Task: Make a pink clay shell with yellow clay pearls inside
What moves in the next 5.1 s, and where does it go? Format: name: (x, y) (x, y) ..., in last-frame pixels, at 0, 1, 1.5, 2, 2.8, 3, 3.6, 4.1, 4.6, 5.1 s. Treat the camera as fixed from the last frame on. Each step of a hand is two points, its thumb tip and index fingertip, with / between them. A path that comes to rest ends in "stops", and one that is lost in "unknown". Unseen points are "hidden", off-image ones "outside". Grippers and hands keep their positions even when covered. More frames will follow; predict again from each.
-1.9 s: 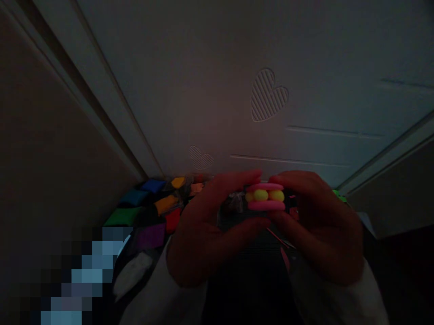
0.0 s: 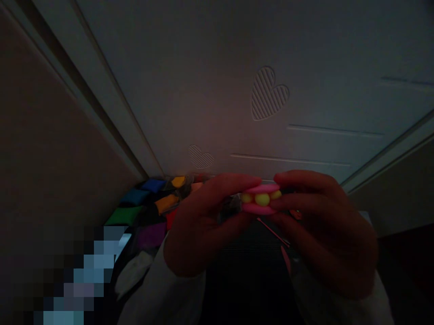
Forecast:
pink clay shell with yellow pearls: (261, 199) (264, 199) (261, 195) (262, 194) (258, 192) (258, 189) (249, 180) (251, 185) (255, 183) (256, 184)
left hand: (253, 216)/(264, 182) (252, 215)/(257, 181) (252, 213)/(258, 179) (250, 213)/(247, 171) (251, 212)/(254, 178) (250, 209)/(247, 170) (246, 184)/(236, 163) (252, 189)/(244, 168) (262, 195)/(245, 167) (267, 200)/(255, 166)
right hand: (273, 219)/(271, 206) (271, 220)/(275, 206) (271, 216)/(265, 202) (272, 213)/(273, 200) (273, 210)/(269, 194) (273, 208)/(270, 192) (268, 208)/(271, 187) (265, 205)/(263, 186) (272, 202)/(270, 186) (270, 204)/(270, 189)

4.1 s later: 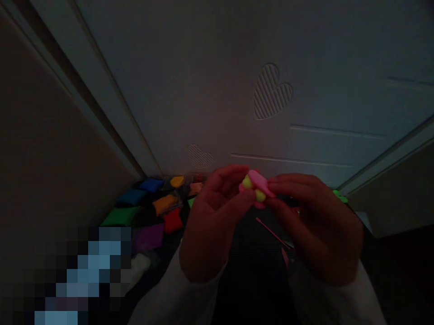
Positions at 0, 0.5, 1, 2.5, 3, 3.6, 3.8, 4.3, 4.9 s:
pink clay shell with yellow pearls: (256, 188) (260, 186) (262, 187) (267, 194) (262, 189) (263, 191) (264, 192) stops
left hand: (257, 192)/(249, 170) (268, 199)/(250, 169) (274, 205)/(261, 168) (271, 211)/(272, 178) (270, 202)/(260, 174) (263, 192)/(259, 171) (263, 189)/(262, 172) (267, 191)/(264, 174) (260, 189)/(266, 178)
right hand: (270, 209)/(270, 190) (277, 206)/(277, 191) (276, 208)/(277, 193) (282, 198)/(283, 191) (296, 195)/(289, 187) (289, 200)/(288, 192) (282, 203)/(285, 195) stops

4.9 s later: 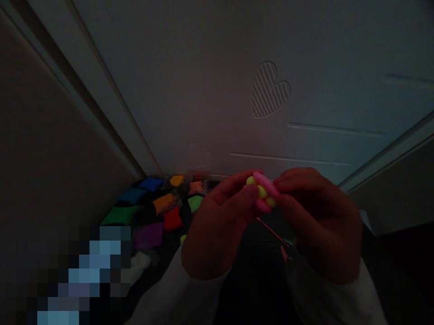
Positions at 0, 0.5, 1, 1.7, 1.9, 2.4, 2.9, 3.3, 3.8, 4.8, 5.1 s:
pink clay shell with yellow pearls: (262, 190) (262, 186) (261, 185) (263, 184) (262, 183) (261, 183) (261, 180) (264, 179) (266, 180) (257, 187) (258, 193)
left hand: (257, 187)/(263, 175) (252, 186)/(259, 170) (256, 187)/(261, 170) (260, 187)/(262, 171) (260, 187)/(261, 171) (255, 181)/(263, 172) (246, 176)/(263, 175) (256, 179)/(262, 171) (259, 183)/(270, 175) (249, 180)/(265, 176) (256, 183)/(269, 179)
right hand: (277, 201)/(279, 191) (279, 198)/(276, 188) (287, 196)/(280, 185) (278, 199)/(279, 186) (272, 199)/(277, 187) (275, 199)/(277, 187) (283, 192)/(281, 179) (280, 194)/(280, 181) (277, 196)/(280, 178) (252, 212)/(269, 164) (254, 218)/(272, 164)

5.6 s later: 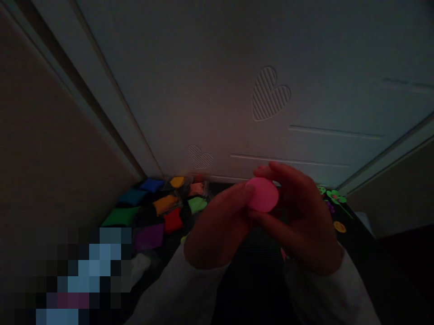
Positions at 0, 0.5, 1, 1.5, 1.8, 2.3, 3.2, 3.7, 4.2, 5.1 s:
pink clay shell with yellow pearls: (262, 195) (273, 188) (273, 188) (273, 187) (268, 186) (268, 187) (258, 194) (260, 196) (259, 198) (258, 202)
left hand: (252, 186)/(263, 180) (266, 204)/(270, 172) (267, 195)/(271, 172) (261, 194)/(271, 177) (251, 182)/(262, 179) (252, 185)/(265, 181) (257, 197)/(261, 176) (260, 199)/(263, 178) (259, 198)/(263, 174) (258, 195)/(257, 175)
right hand: (254, 217)/(273, 165) (266, 210)/(289, 161) (265, 210)/(290, 161) (264, 209)/(287, 160) (266, 210)/(284, 159) (272, 210)/(287, 160) (256, 217)/(271, 164) (256, 218)/(276, 161) (254, 221)/(270, 164) (252, 225)/(263, 171)

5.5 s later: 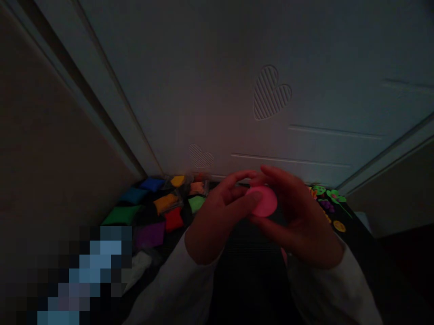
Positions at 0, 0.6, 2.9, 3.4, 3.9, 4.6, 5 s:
pink clay shell with yellow pearls: (262, 200) (263, 199) (223, 202) (227, 205) (236, 198) (265, 191) (267, 194)
left hand: (260, 195)/(259, 173) (262, 196)/(257, 172) (201, 176)/(225, 163) (249, 211)/(250, 190) (240, 192)/(243, 174) (246, 179)/(262, 170) (249, 186)/(264, 175)
right hand: (255, 220)/(266, 169) (256, 220)/(267, 165) (260, 203)/(247, 175) (243, 221)/(222, 198) (241, 218)/(234, 185) (261, 209)/(270, 173) (260, 215)/(272, 177)

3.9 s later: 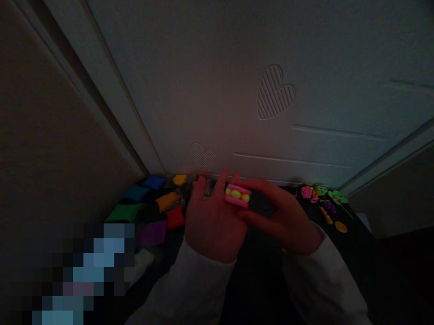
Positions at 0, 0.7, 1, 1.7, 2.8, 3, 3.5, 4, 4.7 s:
pink clay shell with yellow pearls: (237, 196) (266, 189) (268, 192) (269, 180) (264, 176) (262, 175) (219, 201) (221, 204) (250, 201)
left hand: (241, 190)/(244, 172) (247, 177)/(263, 169) (250, 184)/(265, 173) (270, 195)/(249, 168) (258, 187)/(257, 164) (241, 172)/(246, 158) (202, 167)/(228, 154) (204, 167)/(233, 153) (258, 206)/(252, 158)
right hand: (242, 216)/(235, 184) (261, 207)/(270, 172) (261, 213)/(272, 175) (265, 197)/(272, 165) (264, 194)/(269, 162) (264, 194)/(266, 161) (242, 220)/(236, 178) (227, 224)/(225, 191) (259, 212)/(257, 181)

